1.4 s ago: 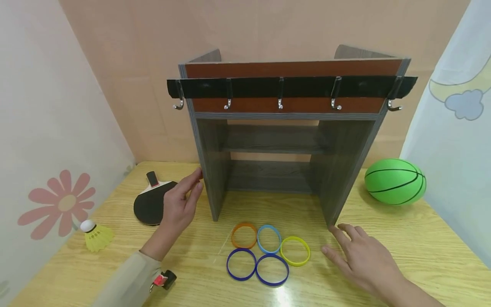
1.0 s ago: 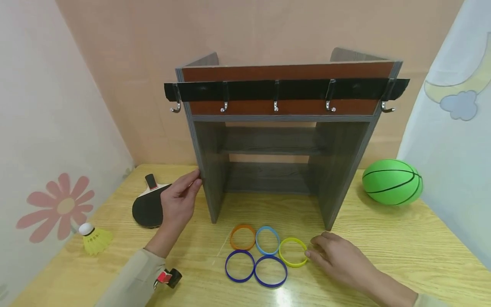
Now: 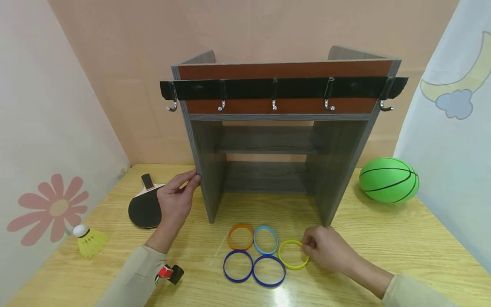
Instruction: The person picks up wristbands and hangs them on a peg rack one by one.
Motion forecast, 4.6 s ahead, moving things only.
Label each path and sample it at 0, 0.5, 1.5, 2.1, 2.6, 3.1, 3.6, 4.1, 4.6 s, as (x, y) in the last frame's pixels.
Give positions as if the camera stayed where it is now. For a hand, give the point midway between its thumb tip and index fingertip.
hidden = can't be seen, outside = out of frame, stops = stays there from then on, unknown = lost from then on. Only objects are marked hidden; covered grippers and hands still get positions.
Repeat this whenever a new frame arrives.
yellow wristband: (294, 254) (299, 252) (284, 214) (247, 183) (212, 156) (178, 122) (185, 124) (179, 126) (179, 126)
right hand: (309, 251) (316, 248) (305, 219) (269, 187) (237, 162) (204, 133) (206, 134) (225, 151) (251, 195)

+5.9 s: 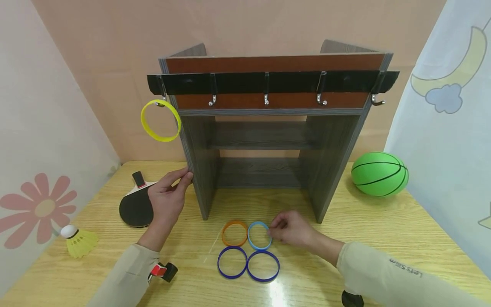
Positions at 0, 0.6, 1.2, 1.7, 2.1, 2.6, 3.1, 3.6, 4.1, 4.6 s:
light blue wristband: (259, 235) (259, 235) (261, 235) (265, 235) (268, 231) (269, 211) (262, 182) (247, 155) (222, 121) (219, 119)
right hand: (273, 235) (271, 237) (274, 236) (279, 233) (285, 231) (288, 215) (284, 184) (272, 157) (251, 128) (243, 123)

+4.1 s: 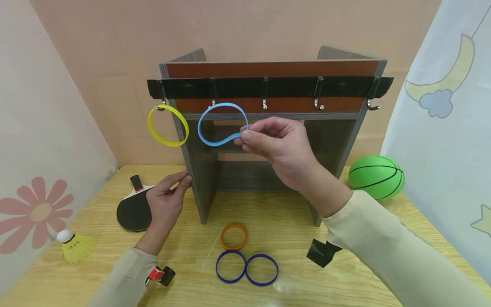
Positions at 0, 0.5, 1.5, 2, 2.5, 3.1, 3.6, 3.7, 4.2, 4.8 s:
right hand: (250, 132) (243, 127) (259, 162) (267, 206) (282, 250) (280, 265) (276, 266) (276, 266) (279, 265) (284, 265)

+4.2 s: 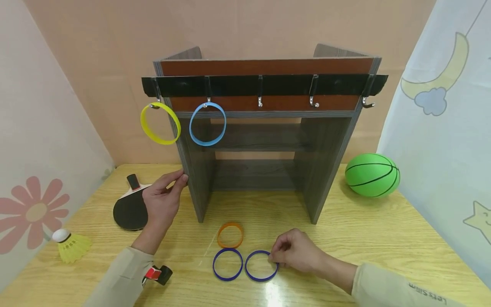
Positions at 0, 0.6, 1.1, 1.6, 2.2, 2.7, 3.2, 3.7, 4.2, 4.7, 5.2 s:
dark blue wristband: (262, 266) (266, 266) (269, 263) (272, 259) (271, 246) (272, 217) (261, 190) (265, 140) (266, 119) (261, 124) (260, 124)
right hand: (275, 262) (280, 262) (289, 262) (292, 261) (295, 250) (298, 226) (289, 201) (289, 161) (285, 141) (277, 144) (271, 152)

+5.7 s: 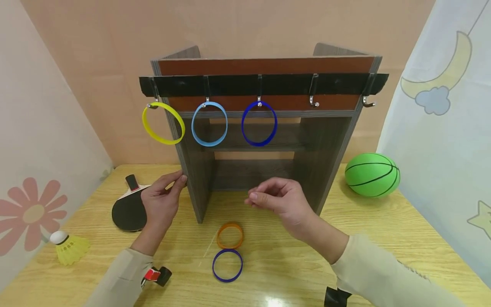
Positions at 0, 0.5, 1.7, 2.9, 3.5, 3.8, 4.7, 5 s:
dark blue wristband: (228, 265) (228, 265) (227, 265) (238, 272) (257, 270) (261, 262) (278, 216) (284, 199)
right hand: (257, 198) (250, 241) (242, 266) (255, 271) (277, 273) (284, 267) (304, 226) (309, 214)

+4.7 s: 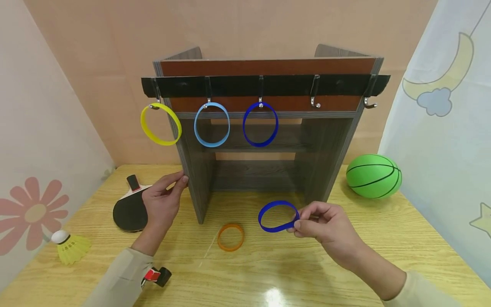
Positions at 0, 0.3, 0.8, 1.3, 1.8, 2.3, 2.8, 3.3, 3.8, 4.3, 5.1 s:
dark blue wristband: (278, 217) (285, 200) (301, 160) (315, 123) (311, 121) stops
right hand: (305, 227) (310, 215) (327, 179) (335, 144) (328, 140) (320, 147) (295, 176) (262, 223) (250, 236) (245, 237) (248, 242)

